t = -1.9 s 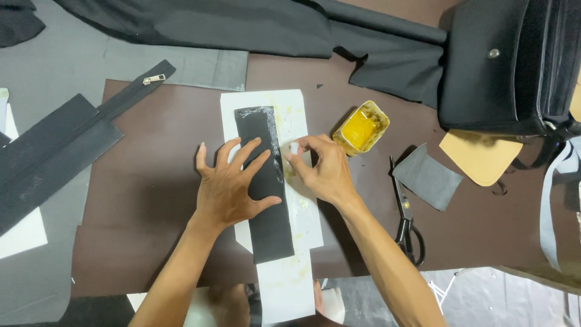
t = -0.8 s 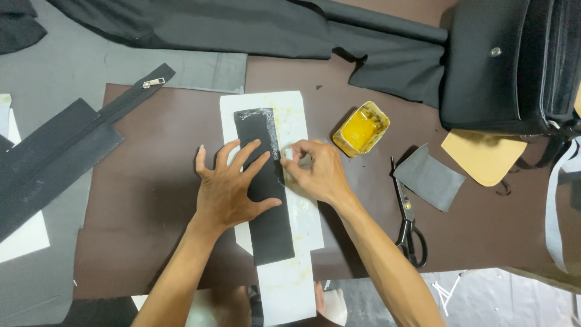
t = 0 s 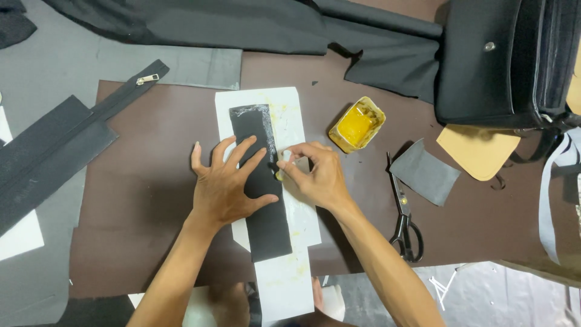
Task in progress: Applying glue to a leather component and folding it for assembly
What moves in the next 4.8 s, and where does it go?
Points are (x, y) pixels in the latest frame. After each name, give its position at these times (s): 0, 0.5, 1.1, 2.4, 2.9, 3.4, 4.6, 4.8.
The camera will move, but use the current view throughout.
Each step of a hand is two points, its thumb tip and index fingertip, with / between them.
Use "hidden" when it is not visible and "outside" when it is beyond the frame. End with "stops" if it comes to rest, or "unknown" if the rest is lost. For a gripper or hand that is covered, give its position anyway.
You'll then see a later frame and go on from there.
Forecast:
small white glue spreader: (283, 163) (342, 190) (364, 125) (318, 195) (303, 194) (309, 188) (282, 173) (283, 180)
left hand: (272, 195)/(263, 154) (271, 196)/(263, 154) (272, 198)/(260, 149) (273, 196)/(261, 155) (261, 168)/(255, 149) (280, 217)/(264, 179) (274, 217)/(265, 182) (275, 217)/(265, 182)
right hand: (280, 165)/(285, 158) (333, 185)/(331, 180) (359, 128)/(365, 120) (318, 195)/(320, 187) (307, 189)/(307, 186) (314, 183)/(314, 180) (277, 173)/(283, 169) (279, 182)/(285, 179)

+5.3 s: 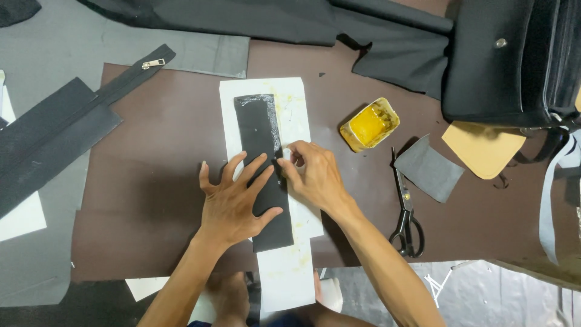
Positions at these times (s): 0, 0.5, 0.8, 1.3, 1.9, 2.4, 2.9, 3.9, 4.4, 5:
small white glue spreader: (286, 159) (287, 161) (290, 180) (290, 162) (288, 167) (297, 183) (292, 193) (394, 119) (367, 172) (297, 197)
left hand: (276, 207)/(268, 172) (277, 208)/(269, 171) (278, 207)/(269, 172) (276, 208)/(270, 172) (277, 206)/(269, 172) (277, 208)/(269, 173) (277, 207)/(269, 173) (278, 212)/(270, 172) (280, 215)/(270, 172) (277, 221)/(273, 188)
right hand: (280, 161)/(287, 157) (283, 163)/(288, 159) (287, 186)/(293, 182) (287, 160)/(292, 160) (284, 168)/(291, 166) (293, 183)/(301, 183) (289, 200)/(296, 200) (396, 118)/(402, 116) (366, 168)/(370, 166) (295, 198)/(301, 193)

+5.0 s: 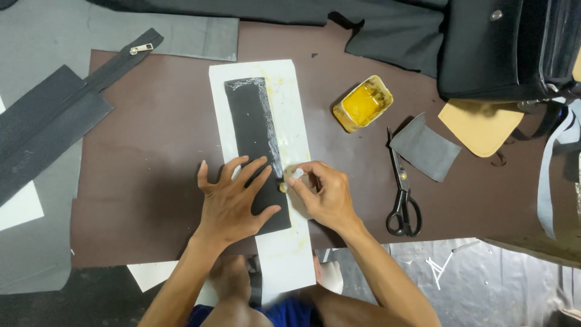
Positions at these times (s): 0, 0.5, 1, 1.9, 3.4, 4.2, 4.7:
small white glue spreader: (291, 179) (296, 184) (287, 189) (353, 148) (336, 197) (296, 211) (285, 188)
left hand: (273, 205)/(267, 172) (275, 213)/(267, 171) (276, 216)/(265, 170) (277, 218)/(266, 171) (277, 214)/(267, 170) stops
right hand: (290, 180)/(296, 175) (295, 184)/(304, 185) (281, 192)/(291, 190) (354, 145)/(356, 144) (335, 193)/(337, 190) (292, 213)/(298, 209) (281, 188)/(286, 185)

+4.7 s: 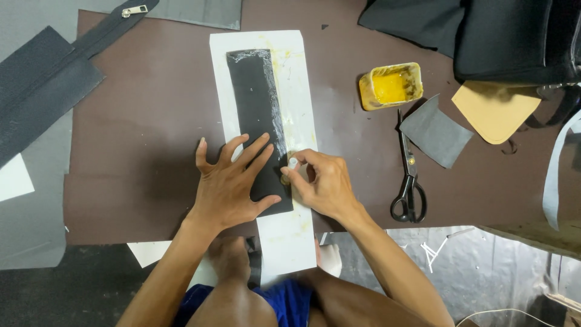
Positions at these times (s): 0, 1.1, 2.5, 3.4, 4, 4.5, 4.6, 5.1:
small white glue spreader: (290, 170) (300, 191) (302, 188) (293, 153) (303, 187) (293, 201) (295, 208) (303, 214)
right hand: (285, 169)/(291, 166) (297, 194)/(304, 189) (299, 190)/(305, 187) (290, 153)/(298, 150) (301, 189)/(307, 187) (290, 203)/(295, 199) (292, 213)/(299, 209) (299, 215)/(304, 214)

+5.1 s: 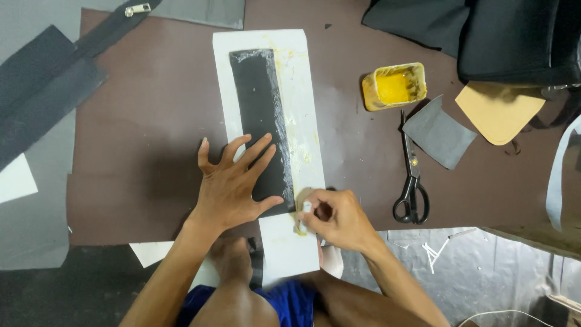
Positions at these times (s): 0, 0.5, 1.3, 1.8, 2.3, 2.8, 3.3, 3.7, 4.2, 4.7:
small white glue spreader: (305, 215) (343, 184) (406, 77) (421, 79) (405, 119) (361, 152) (329, 133) (314, 120) (306, 119) (316, 130)
black leather strip: (262, 133) (262, 133) (262, 133) (261, 139) (196, 149) (214, 143) stops
glue-stained white backing card: (273, 148) (273, 148) (273, 148) (273, 156) (214, 143) (230, 135) stops
left hand: (278, 197)/(271, 150) (286, 202)/(274, 149) (242, 102)/(214, 63) (230, 93)/(219, 82) (142, 161)/(139, 148) (177, 172)/(184, 182) (286, 169)/(282, 153) (297, 169)/(295, 148) (295, 169)/(291, 148) (292, 168)/(290, 150)
right hand: (301, 216)/(306, 215) (348, 176)/(347, 180) (403, 77)/(408, 70) (422, 77)/(428, 73) (408, 110)/(412, 116) (367, 145)/(367, 148) (331, 127)/(334, 127) (313, 118)/(320, 117) (304, 117)/(310, 116) (315, 131)/(322, 131)

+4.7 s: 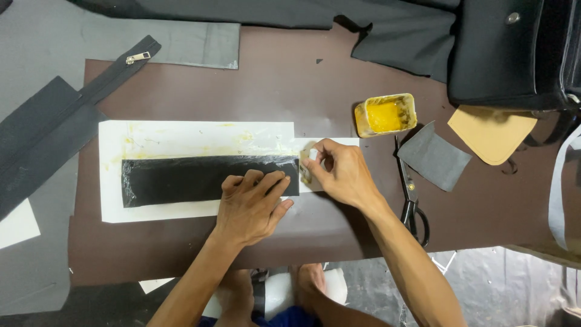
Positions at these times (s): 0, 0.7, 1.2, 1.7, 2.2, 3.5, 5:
small white glue spreader: (310, 162) (314, 163) (299, 161) (305, 153) (318, 169) (418, 107) (306, 186)
right hand: (309, 162)/(316, 162) (314, 162)/(319, 164) (297, 162)/(303, 162) (304, 149)/(312, 152) (315, 167)/(319, 168) (422, 99)/(424, 106) (305, 185)/(313, 185)

